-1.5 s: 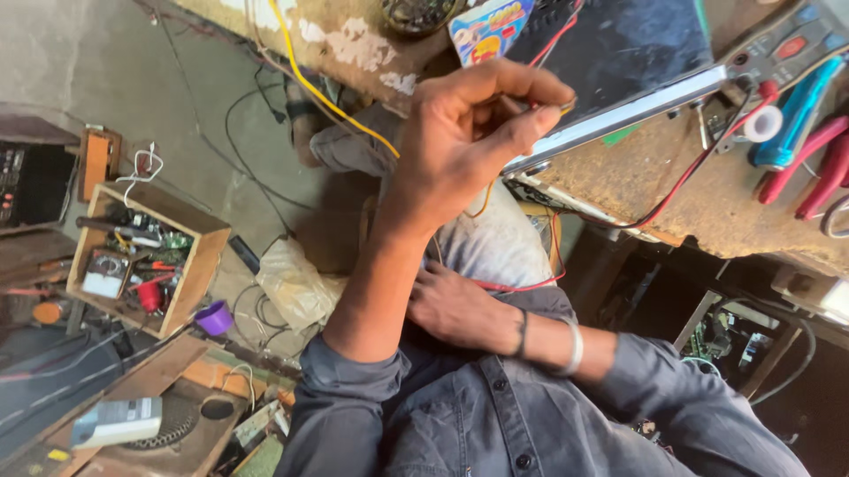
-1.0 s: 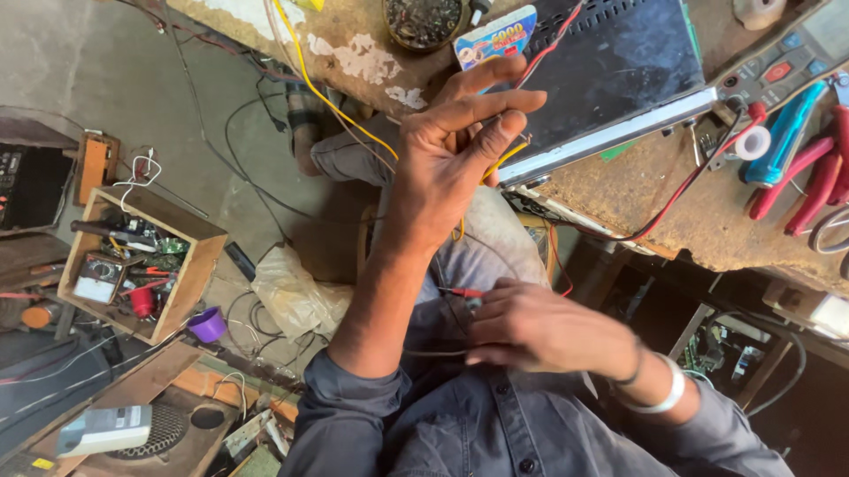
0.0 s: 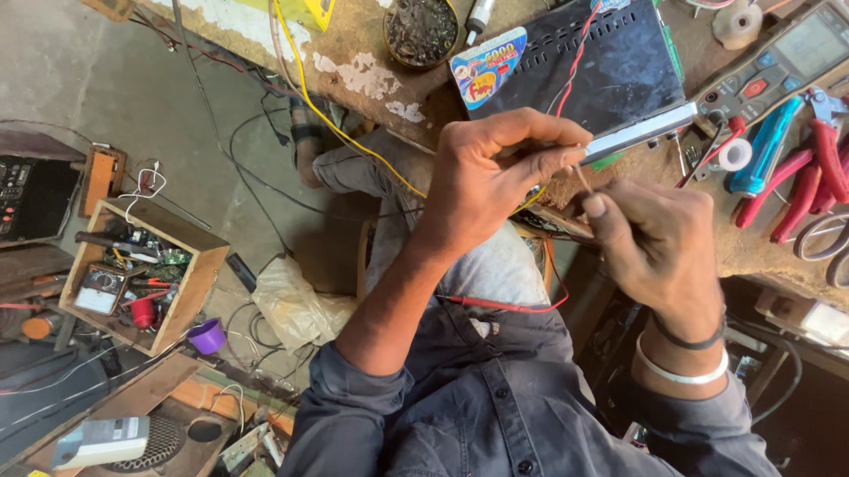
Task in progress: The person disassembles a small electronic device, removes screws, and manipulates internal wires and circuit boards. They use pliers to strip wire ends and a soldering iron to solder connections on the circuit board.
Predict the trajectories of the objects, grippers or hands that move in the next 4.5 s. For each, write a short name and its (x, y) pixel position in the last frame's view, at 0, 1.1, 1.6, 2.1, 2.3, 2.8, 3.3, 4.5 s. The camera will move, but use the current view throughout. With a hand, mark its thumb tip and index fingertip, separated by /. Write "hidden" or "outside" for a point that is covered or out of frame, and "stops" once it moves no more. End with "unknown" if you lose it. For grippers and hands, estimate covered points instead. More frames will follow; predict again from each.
yellow wire: (378, 156) (361, 154) (352, 148) (345, 145) (335, 140) (349, 138) stops
brown wire: (584, 182) (595, 194) (545, 209) (525, 211) (497, 211) (442, 264) (447, 233) (547, 263)
twisted red and black wire: (574, 69) (564, 56) (553, 54) (538, 41) (536, 44) (541, 11) outside (706, 67)
left hand: (569, 154)/(576, 139) (577, 155)/(583, 135) (570, 151)/(561, 124) (554, 137)/(557, 89) (545, 140)/(545, 15) (537, 103)/(559, 35) (517, 79)/(543, 23) (487, 223)/(455, 43)
right hand: (594, 193)/(596, 212) (618, 164)/(611, 133) (632, 100)/(558, 120) (620, 89)/(561, 85) (613, 80)/(584, 83) (594, 114)/(602, 108) (566, 61)/(569, 90) (751, 187)/(752, 182)

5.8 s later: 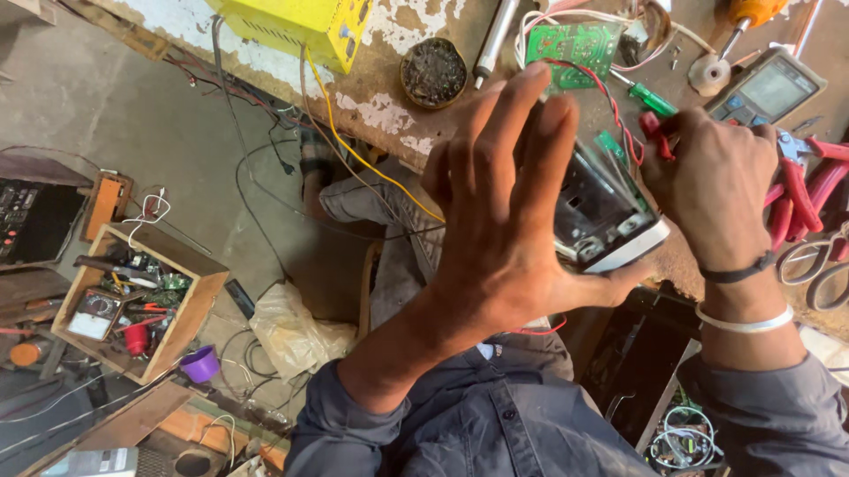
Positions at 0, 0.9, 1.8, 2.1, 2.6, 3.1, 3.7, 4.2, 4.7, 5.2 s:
black metal amplifier chassis: (590, 205) (575, 104) (628, 113) (628, 109) (625, 110) (639, 70) (607, 83) (614, 75) (616, 73) (583, 107)
black metal cover with stickers: (537, 146) (576, 158) (618, 138) (615, 135) hidden hidden hidden hidden hidden (594, 150)
red-handled screwdriver: (653, 133) (730, 108) (691, 170) (648, 186) (639, 204) (619, 156) (621, 174) (662, 129) (645, 139) (675, 63)
large green circuit board: (570, 53) (598, 16) (660, 4) stops
left hand: (640, 261)/(552, 109) (476, 148)/(524, 208) (553, 175)/(549, 138) (554, 176)/(550, 139) (556, 169)/(543, 143) (541, 172)/(533, 135) (547, 177)/(540, 135) (545, 172)/(543, 135) (546, 169)/(537, 138) (557, 168)/(545, 152)
right hand: (655, 143)/(667, 143) (728, 125)/(744, 97) (642, 176)/(754, 123) (613, 191)/(697, 156) (593, 217)/(621, 152) (634, 160)/(579, 151) (715, 188)/(627, 137) (732, 157)/(612, 138) (745, 136)/(610, 137) (735, 71)/(663, 82)

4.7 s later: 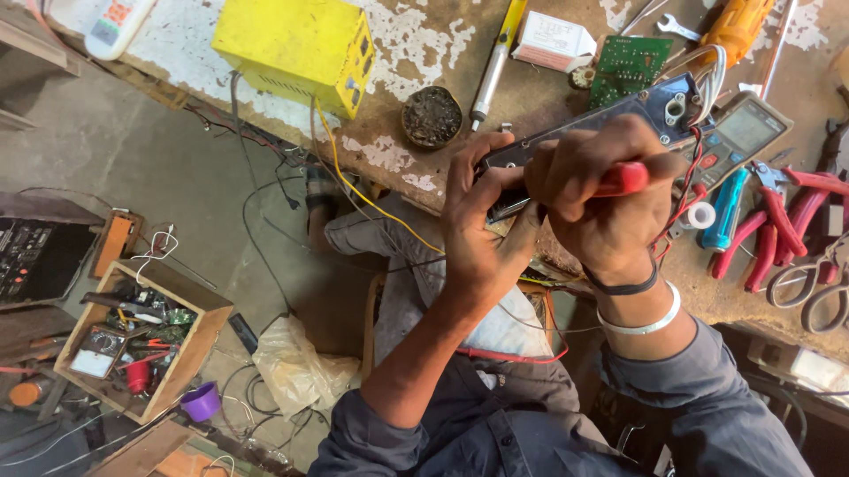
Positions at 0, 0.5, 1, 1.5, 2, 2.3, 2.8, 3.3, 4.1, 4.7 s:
black metal amplifier chassis: (597, 122) (568, 155) (591, 151) (602, 124) (586, 134) (589, 131) (592, 128) (572, 147) (580, 139) (590, 144)
black metal cover with stickers: hidden (581, 187) (593, 187) hidden hidden hidden hidden (560, 188) (576, 181) (595, 172)
red-handled screwdriver: (621, 179) (641, 117) (632, 111) (630, 101) (643, 99) (642, 98) (644, 93) (642, 93) (633, 103) (784, 124)
left hand: (540, 205)/(531, 178) (550, 204)/(539, 190) (540, 183)/(556, 162) (567, 174)/(548, 154) (553, 186)/(550, 185) (559, 177)/(557, 166) (566, 181)/(548, 159) (550, 137)/(527, 125) (518, 196)/(492, 116) (547, 198)/(525, 131)
right hand: (699, 176)/(593, 178) (688, 125)/(634, 131) (651, 118)/(612, 127) (647, 109)/(611, 119) (668, 99)/(618, 118) (665, 99)/(616, 116) (668, 96)/(618, 118) (667, 95)/(618, 117) (654, 107)/(621, 105) (777, 163)/(824, 93)

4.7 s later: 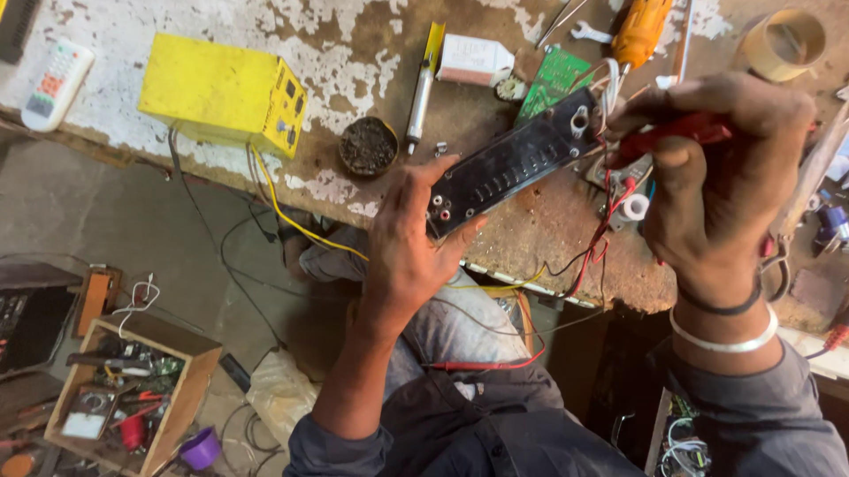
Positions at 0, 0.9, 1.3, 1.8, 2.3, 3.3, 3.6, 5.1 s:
black metal amplifier chassis: (515, 162) (520, 167) (517, 167) (516, 164) (514, 165) (452, 201) (448, 198) (444, 189)
red-handled screwdriver: (670, 136) (683, 97) (636, 117) (615, 137) (620, 135) (631, 130) (622, 127) (642, 105)
left hand: (484, 218)/(449, 158) (485, 222)/(454, 162) (483, 223)/(452, 163) (486, 222)/(452, 160) (486, 218)/(452, 155) (594, 159)/(575, 141) (587, 156)/(573, 138) (587, 151)/(574, 133)
right hand: (665, 179)/(705, 101) (629, 115)/(666, 94) (625, 153)/(678, 118) (610, 166)/(619, 130) (595, 149)/(596, 111) (602, 163)/(581, 97) (616, 153)/(638, 125) (621, 133)/(617, 90)

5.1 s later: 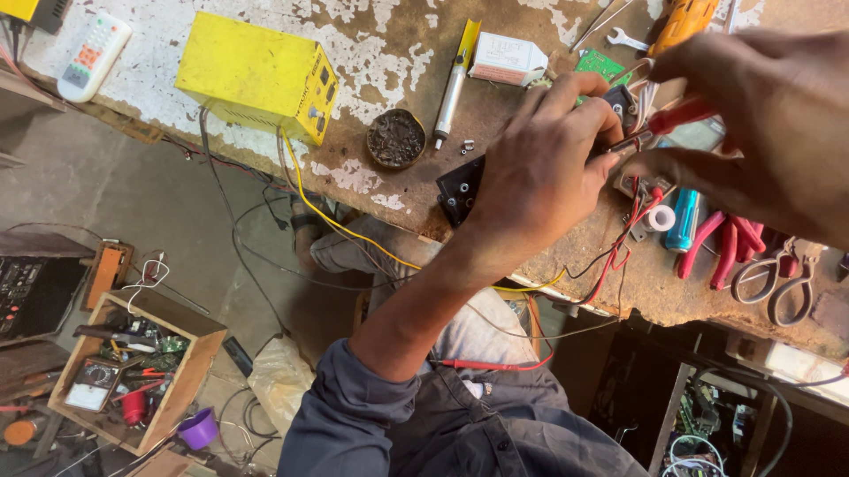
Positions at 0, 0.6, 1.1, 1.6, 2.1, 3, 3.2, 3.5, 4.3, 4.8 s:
black metal amplifier chassis: (467, 188) (462, 180) (447, 171) (518, 174) (518, 174) (539, 173) (534, 168) (526, 173) (495, 201) (485, 224)
black metal cover with stickers: hidden hidden hidden (528, 201) (528, 201) (539, 207) (526, 233) (537, 230) (656, 204) (695, 162)
red-handled screwdriver: (677, 117) (676, 153) (675, 179) (651, 199) (662, 198) (634, 214) (635, 225) (651, 230) hidden hidden
left hand: (616, 159)/(604, 140) (614, 147)/(596, 140) (608, 137)/(600, 104) (494, 71)/(493, 60) (339, 168)/(326, 165) (480, 263)/(487, 210) (481, 274)/(480, 203) (493, 290)/(473, 192) (424, 196)/(425, 158) (405, 222)/(400, 195)
right hand: (653, 143)/(652, 100) (700, 130)/(706, 95) (646, 156)/(637, 126) (634, 163)/(635, 157) (631, 174)/(648, 157) (590, 212)/(600, 176) (603, 233)/(598, 204) (618, 233)/(613, 209) (734, 219)/(732, 219) (737, 258)/(749, 246)

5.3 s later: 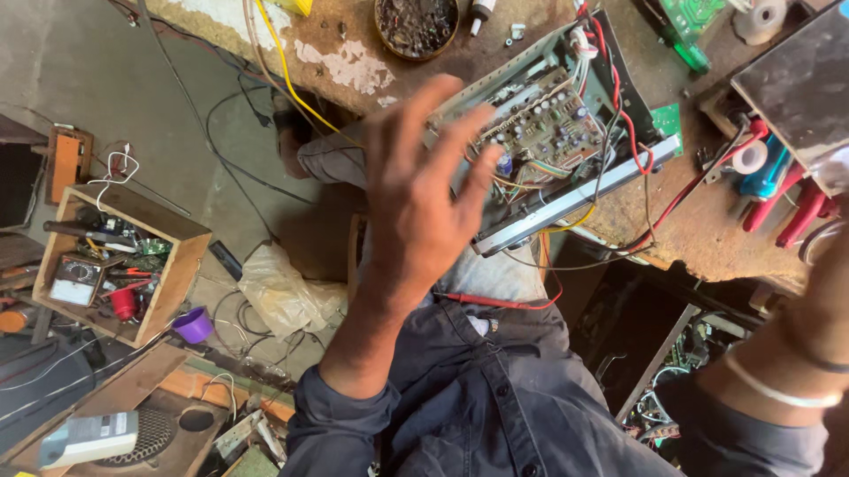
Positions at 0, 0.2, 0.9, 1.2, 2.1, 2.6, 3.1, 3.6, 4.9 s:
red-handled screwdriver: hidden (665, 187) (707, 208) (725, 229) (700, 100) (787, 113) (788, 122) (779, 123) (677, 190)
twisted red and black wire: (618, 93) (618, 93) (647, 97) (639, 80) (654, 36) stops
brown circuit board with capacitors: (544, 130) (544, 130) (568, 90) (557, 90) (552, 100) (540, 92) (540, 108) (545, 106) (547, 77)
small green circuit board with white wires: hidden hidden (616, 107) (616, 107) (629, 127) (670, 111) (657, 118) (658, 121) (669, 120)
left hand: (493, 151)/(480, 106) (541, 179)/(543, 143) (536, 163)/(535, 142) (528, 167)/(526, 144) (514, 181)/(512, 159) (517, 157)/(512, 139) (514, 139)/(519, 80) (538, 143)/(525, 72) (504, 64)/(529, 50)

